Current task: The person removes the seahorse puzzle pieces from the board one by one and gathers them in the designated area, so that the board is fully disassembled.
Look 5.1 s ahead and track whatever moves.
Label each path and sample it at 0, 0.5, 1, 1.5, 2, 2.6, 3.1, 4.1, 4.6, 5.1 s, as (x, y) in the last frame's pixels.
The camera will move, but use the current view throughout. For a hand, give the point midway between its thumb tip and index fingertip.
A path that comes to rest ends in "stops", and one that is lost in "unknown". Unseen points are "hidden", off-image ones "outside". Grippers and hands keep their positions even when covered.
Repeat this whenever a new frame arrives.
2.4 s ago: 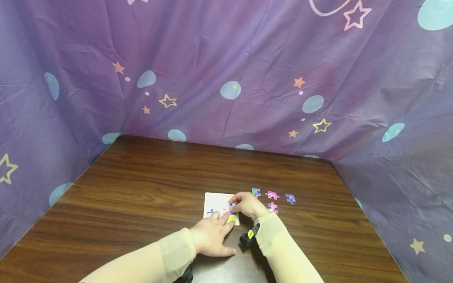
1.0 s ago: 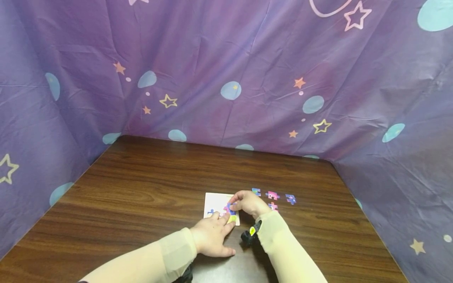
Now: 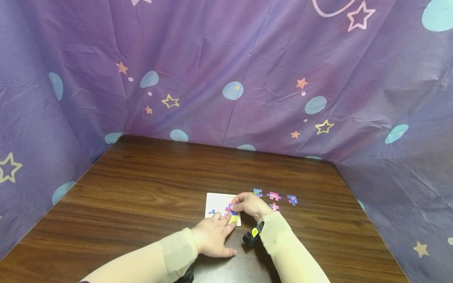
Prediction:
blue and pink puzzle piece: (231, 209) (231, 209) (231, 209) (231, 209) (231, 209) (230, 205) (229, 203) (243, 196) (271, 204) (291, 211)
right hand: (237, 205) (238, 205) (238, 206) (238, 206) (237, 205) (237, 202) (237, 200) (251, 195) (276, 201) (298, 208)

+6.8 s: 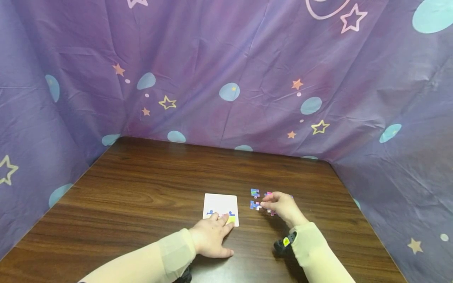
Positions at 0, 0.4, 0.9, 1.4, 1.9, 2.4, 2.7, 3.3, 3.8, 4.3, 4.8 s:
left hand: (240, 235) (240, 235) (240, 234) (235, 234) (231, 240) stops
right hand: (267, 202) (238, 209) (237, 210) (237, 210) (236, 210) (234, 209) (222, 209) (220, 212) stops

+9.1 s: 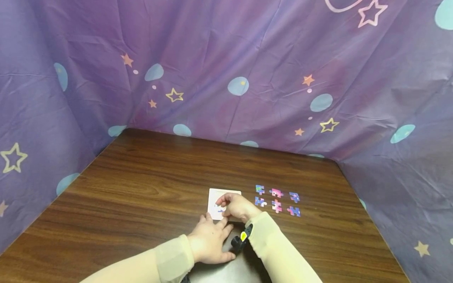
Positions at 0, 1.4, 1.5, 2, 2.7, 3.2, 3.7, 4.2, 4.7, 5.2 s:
pale yellow and blue corner puzzle piece: (218, 211) (216, 214) (216, 216) (217, 215) (217, 213) (219, 206) (227, 199) (249, 208) (263, 219) (264, 220)
right hand: (227, 210) (223, 208) (224, 209) (223, 212) (223, 208) (226, 199) (235, 195) (257, 203) (270, 215) (272, 215)

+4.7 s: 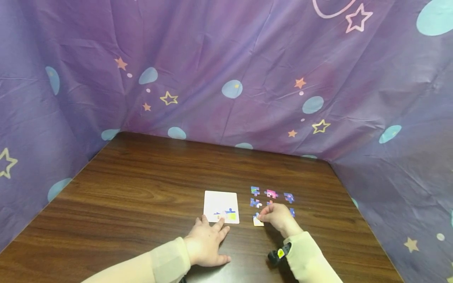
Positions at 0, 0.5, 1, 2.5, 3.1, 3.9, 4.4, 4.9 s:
white, pink and orange puzzle piece: (221, 215) (221, 215) (221, 215) (212, 211) stops
right hand: (265, 215) (267, 215) (243, 207) (221, 208) stops

